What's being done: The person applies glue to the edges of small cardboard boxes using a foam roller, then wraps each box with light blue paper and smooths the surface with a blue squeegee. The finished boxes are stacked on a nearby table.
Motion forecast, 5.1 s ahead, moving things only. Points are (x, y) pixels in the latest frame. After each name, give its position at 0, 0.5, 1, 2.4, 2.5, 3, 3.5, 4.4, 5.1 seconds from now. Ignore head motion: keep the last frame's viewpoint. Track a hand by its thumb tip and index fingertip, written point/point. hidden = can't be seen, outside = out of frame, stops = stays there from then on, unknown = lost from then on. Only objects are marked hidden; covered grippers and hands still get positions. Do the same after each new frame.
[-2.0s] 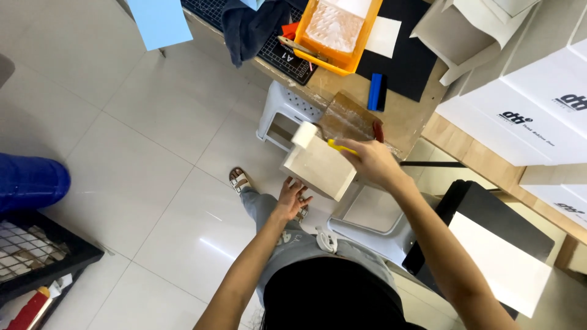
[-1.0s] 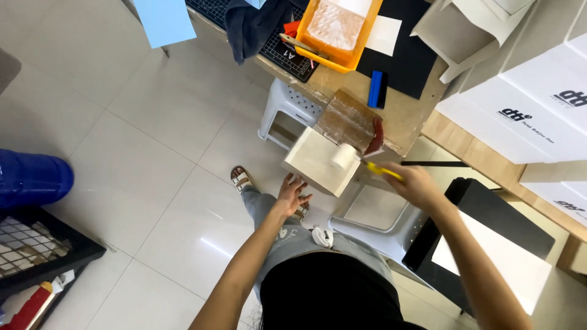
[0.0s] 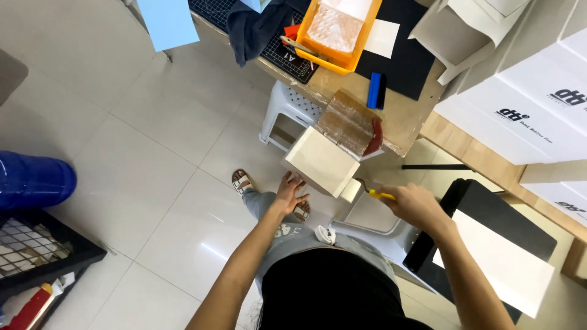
foam roller with yellow handle: (371, 192) (314, 158) (313, 161) (332, 154) (328, 145) (340, 138) (402, 108) (344, 45) (344, 45)
light blue paper strip: (169, 23) (169, 23) (169, 23) (169, 23) (169, 23) (169, 23) (169, 23) outside outside
left hand: (302, 173)/(291, 173) (303, 172)/(293, 172) (303, 173)/(293, 171) (318, 182)/(296, 154) (317, 181)/(296, 154) (317, 181)/(296, 155) (252, 114)/(249, 113) outside (202, 219)/(184, 204)
right hand: (384, 201)/(379, 194) (328, 170)/(321, 161) (331, 179)/(323, 168) (351, 168)/(344, 157) (344, 158)/(337, 148) (358, 152)/(352, 141) (404, 126)/(408, 108) (224, 103)/(235, 81) (232, 233)/(235, 231)

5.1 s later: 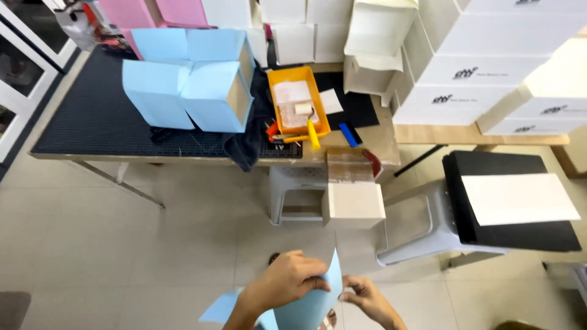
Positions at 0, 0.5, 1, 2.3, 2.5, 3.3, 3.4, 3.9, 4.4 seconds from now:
light blue paper strip: (303, 307) (369, 227) (366, 188) (361, 188) (361, 189) (362, 186) (362, 187) (362, 190) (360, 193)
left hand: (329, 284)/(311, 281) (340, 233)/(334, 232) (333, 226)/(331, 231) (335, 214)/(328, 222) stops
right hand: (338, 295)/(338, 293) (400, 228)/(399, 227) (388, 184)/(385, 181) (386, 225)/(379, 231) (379, 220)/(375, 224) (382, 211)/(381, 218) stops

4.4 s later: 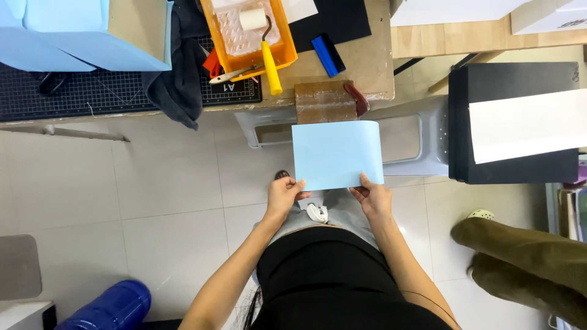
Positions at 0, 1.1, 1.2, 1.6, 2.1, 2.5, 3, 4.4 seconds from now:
blue squeegee: (327, 55) (327, 55) (327, 55) (327, 55) (327, 55) (327, 55) (327, 55) (296, 130)
left hand: (303, 181)/(301, 184) (327, 187)/(332, 139) (326, 186)/(332, 140) (294, 155)/(276, 134) (308, 182)/(303, 188) (309, 182)/(302, 189) (310, 182)/(303, 188) (304, 162)/(302, 161)
right hand: (362, 173)/(362, 179) (336, 189)/(332, 146) (336, 188)/(332, 146) (410, 152)/(408, 139) (366, 177)/(360, 179) (363, 172)/(362, 179) (361, 173)/(359, 187) (297, 141)/(292, 129)

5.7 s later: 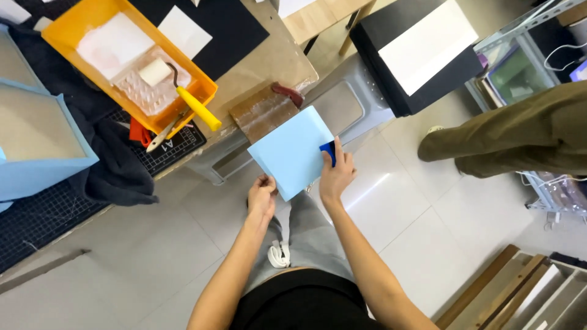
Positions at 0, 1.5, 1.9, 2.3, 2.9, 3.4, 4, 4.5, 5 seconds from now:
light blue paper strip: (293, 153) (301, 160) (307, 146) (306, 147) (293, 155) (295, 156) (304, 148) (296, 151) (301, 150)
blue squeegee: (328, 152) (289, 128) (239, 164) (265, 158) (288, 135) (295, 129) (271, 150) (331, 148) (274, 185)
left hand: (273, 176)/(272, 175) (278, 174)/(276, 174) (270, 171)/(269, 168) (270, 164)/(266, 163) (270, 161)/(260, 154) stops
right hand: (318, 158)/(326, 145) (288, 132)/(283, 120) (244, 164)/(236, 153) (272, 165)/(264, 158) (292, 138)/(296, 124) (287, 137)/(294, 120) (304, 138)/(308, 127) (324, 154)/(327, 143) (276, 183)/(266, 176)

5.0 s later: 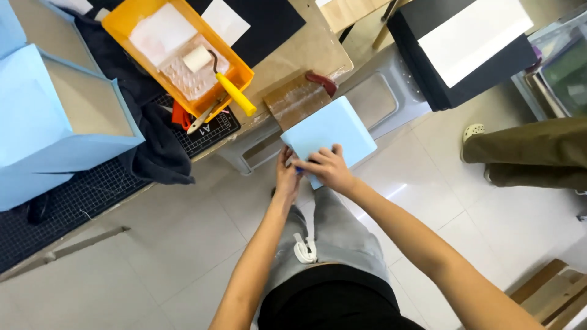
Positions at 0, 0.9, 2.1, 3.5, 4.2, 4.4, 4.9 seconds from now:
light blue paper strip: (328, 138) (327, 137) (321, 139) (344, 134) (355, 123) (351, 124) (326, 143)
blue squeegee: (300, 169) (313, 165) (352, 132) (395, 150) (392, 143) (408, 149) (423, 132)
left hand: (297, 151)/(288, 142) (307, 157)/(296, 136) (304, 155)/(284, 133) (307, 150)/(295, 132) (321, 147)/(304, 124) (348, 135)/(331, 113) (374, 139)/(369, 130)
right hand: (302, 167)/(293, 159) (327, 162)/(332, 155) (350, 130)/(343, 121) (388, 123)/(381, 137) (377, 124)/(380, 129) (394, 134)/(390, 139) (429, 111)/(405, 121)

